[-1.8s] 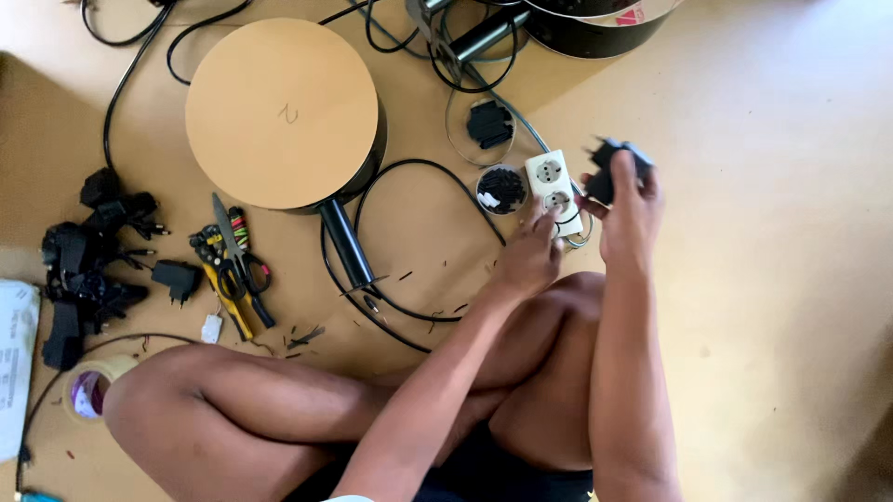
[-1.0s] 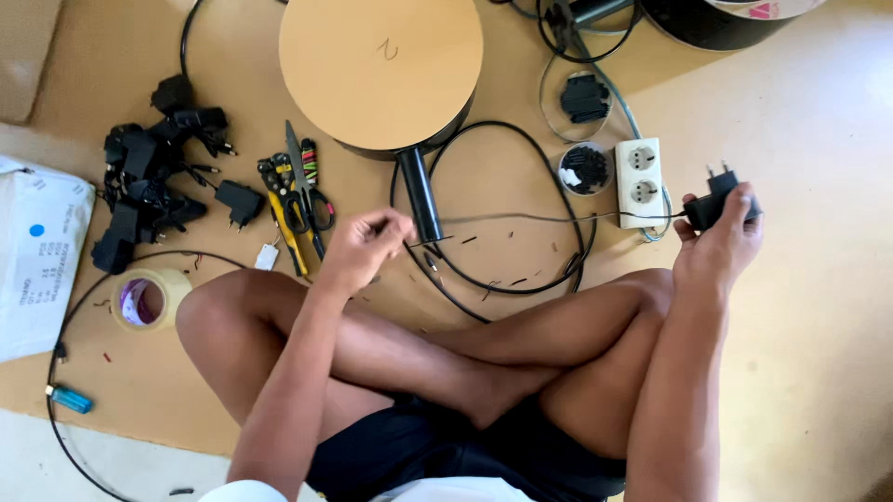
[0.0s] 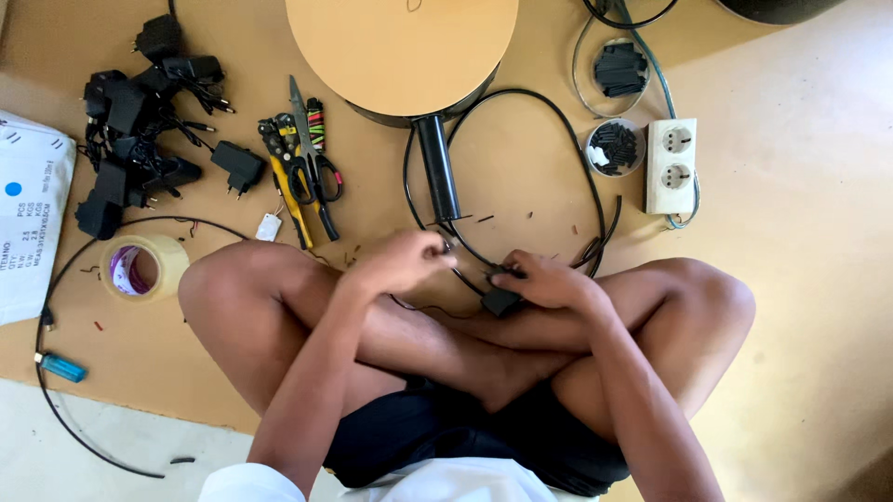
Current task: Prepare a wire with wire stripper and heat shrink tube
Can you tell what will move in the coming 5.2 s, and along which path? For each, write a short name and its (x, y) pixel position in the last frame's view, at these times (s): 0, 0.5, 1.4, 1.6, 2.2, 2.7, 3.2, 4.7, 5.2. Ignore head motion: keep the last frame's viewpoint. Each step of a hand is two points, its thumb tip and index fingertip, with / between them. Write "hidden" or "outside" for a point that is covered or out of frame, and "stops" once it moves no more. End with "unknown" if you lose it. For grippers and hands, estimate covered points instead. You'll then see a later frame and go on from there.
black power adapter with thin cable: (500, 298) (483, 265) (432, 291) (424, 296) hidden hidden (380, 265) (437, 285) (438, 285)
black-handled scissors: (310, 151) (310, 151) (310, 151) (310, 151) (310, 151) (315, 166) (411, 232) (478, 260) (482, 262)
black barrel plug connector: (449, 244) (468, 228) (468, 212) (466, 212) (380, 181) (393, 176) (412, 182) (490, 216) (495, 219)
left hand: (448, 257)/(441, 264) (456, 244)/(445, 242) (441, 232)/(442, 238) (434, 229)/(432, 235) (333, 203)/(339, 204) (334, 209)/(346, 187) (348, 189)/(358, 187) (463, 223)/(470, 216) (467, 230)/(474, 224)
right hand: (493, 279)/(503, 269) (485, 244)/(493, 233) (446, 278)/(460, 265) (448, 270)/(455, 269) (294, 202)/(321, 172) (309, 200)/(327, 167) (415, 282)/(422, 221) (467, 297)/(471, 248) (473, 289)/(472, 256)

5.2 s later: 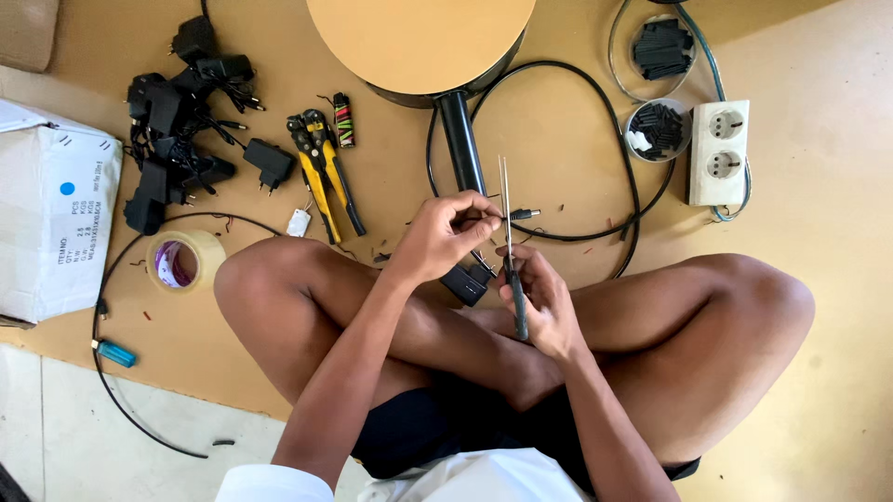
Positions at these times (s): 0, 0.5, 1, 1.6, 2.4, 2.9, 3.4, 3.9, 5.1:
black power adapter with thin cable: (465, 283) (461, 284) (459, 283) (438, 279) (325, 236) (336, 237) (354, 241) stops
black-handled scissors: (511, 259) (509, 261) (507, 259) (470, 251) (399, 201) (394, 193) stops
left hand: (495, 226)/(502, 220) (493, 230)/(502, 224) (490, 226)/(499, 222) (358, 167)/(360, 160) (280, 167)/(311, 176) (309, 168)/(319, 163) (343, 172)/(342, 156) (348, 168)/(347, 155) (346, 161)/(348, 150)
right hand: (501, 287)/(501, 252) (499, 291)/(498, 259) (494, 286)/(495, 262) (472, 292)/(479, 245) (403, 229)/(402, 208) (403, 234)/(395, 222) (401, 250)/(412, 244) (406, 248)/(417, 249) (409, 266)/(416, 256)

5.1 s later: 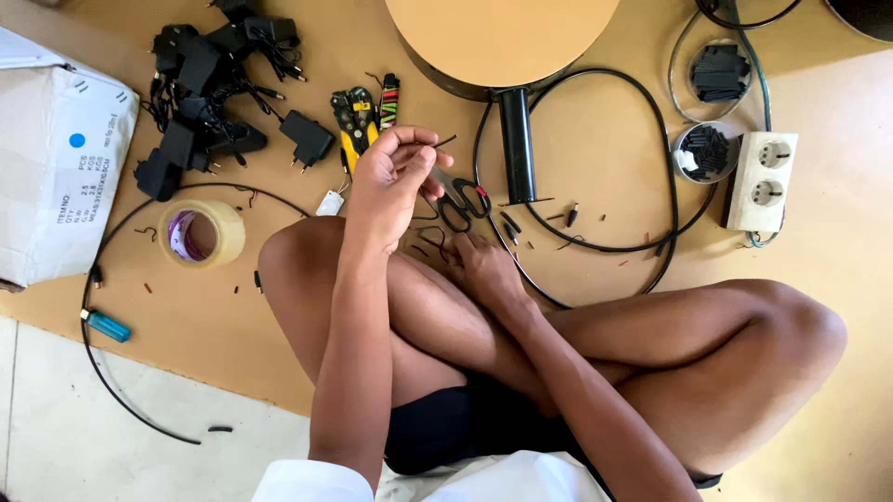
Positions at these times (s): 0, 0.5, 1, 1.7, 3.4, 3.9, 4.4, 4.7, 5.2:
black power adapter with thin cable: (433, 237) (468, 278) (498, 300) (510, 295) (505, 287) (502, 283) (506, 283) (614, 251) (617, 247)
small metal cutter blade: hidden hidden (590, 272) (609, 276) (572, 283) (568, 283) (576, 283) (588, 277) (610, 264)
left hand: (431, 152)/(433, 140) (438, 161)/(448, 153) (558, 233)/(559, 231) (558, 234)/(555, 234) unknown
right hand: (451, 264)/(458, 254) (475, 255)/(472, 248) (619, 269)/(602, 261) (634, 261)/(623, 255) (581, 266)/(578, 260) (577, 263)/(575, 258) (589, 267)/(585, 260) (605, 271)/(602, 256) (634, 254)/(632, 247)

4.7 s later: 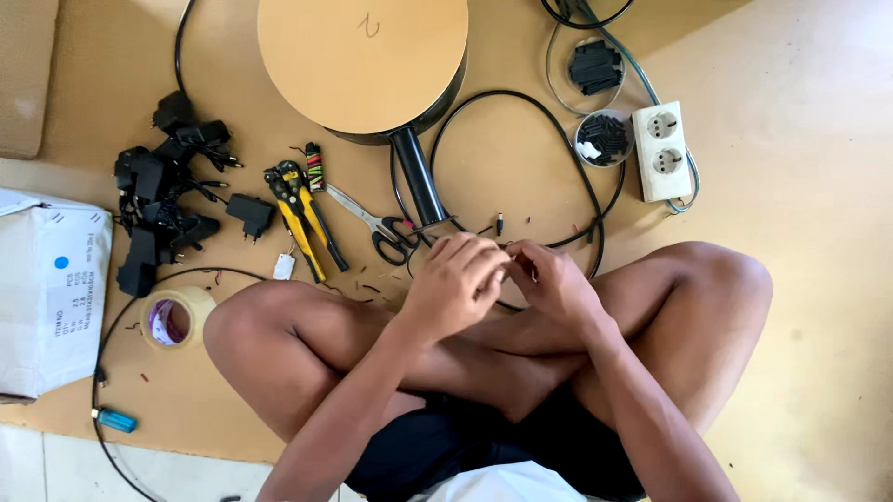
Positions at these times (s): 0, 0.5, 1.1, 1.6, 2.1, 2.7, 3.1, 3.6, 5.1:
black power adapter with thin cable: (504, 251) (505, 247) (497, 247) (504, 246) (495, 238) (493, 238) (489, 236) (488, 236) (478, 238)
small metal cutter blade: (496, 279) (504, 263) (501, 230) (512, 225) (495, 238) (496, 240) (494, 245) (493, 245) (487, 247)
left hand: (500, 275)/(507, 261) (498, 254)/(498, 247) (493, 252)/(488, 250) (497, 250)/(495, 247) (489, 244)/(485, 242) (487, 244)/(483, 241) (481, 241)/(479, 236) (482, 241)/(480, 243) (471, 242)/(476, 245)
right hand: (513, 271)/(507, 258) (522, 250)/(517, 244) (516, 253)/(519, 228) (526, 248)/(525, 231) (516, 255)/(505, 245) (518, 254)/(505, 247) (518, 258)/(504, 250) (513, 259)/(500, 251) (504, 261)/(489, 254)

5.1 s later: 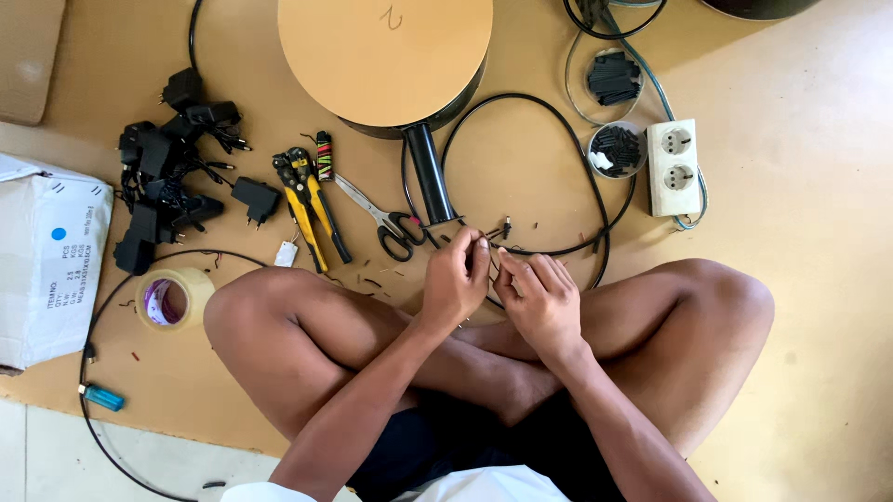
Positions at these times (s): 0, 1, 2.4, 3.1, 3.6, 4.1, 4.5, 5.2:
black power adapter with thin cable: (490, 240) (490, 239) (452, 312) (462, 309) stops
small metal cutter blade: (498, 250) (498, 249) (539, 226) stops
left hand: (481, 243)/(486, 246) (482, 240)/(492, 248) (475, 238)/(482, 252) (496, 246)/(504, 256) (502, 248)/(506, 254) (512, 254)/(514, 243) (514, 253)/(507, 247) (506, 248)/(502, 244)
right hand: (513, 264)/(500, 257) (516, 262)/(502, 255) (548, 240)/(550, 239) (543, 247)/(522, 215) (523, 257)/(506, 231) (517, 252)/(516, 236) stops

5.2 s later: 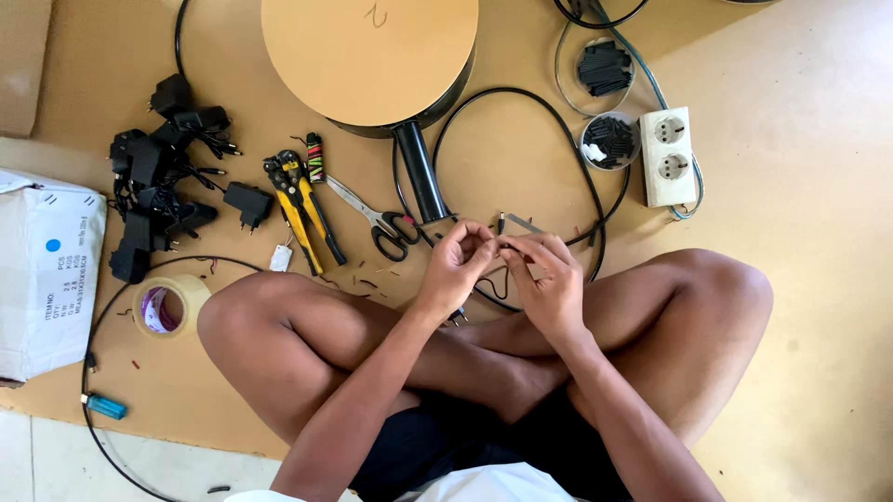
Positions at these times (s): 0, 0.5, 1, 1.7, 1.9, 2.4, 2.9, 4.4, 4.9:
left hand: (497, 244)/(493, 240) (494, 251)/(504, 247) (501, 249)/(508, 251) (504, 257)/(509, 265) (499, 252)/(504, 263) (498, 251)/(503, 265) (491, 244)/(497, 252) (496, 258)/(504, 265) (506, 259)/(513, 263)
right hand: (505, 247)/(502, 237) (517, 248)/(511, 238) (515, 244)/(510, 242) (514, 248)/(495, 237) (513, 252)/(498, 233) (518, 241)/(509, 240) (505, 252)/(506, 249) (507, 260)/(505, 255) (514, 264)/(513, 260)

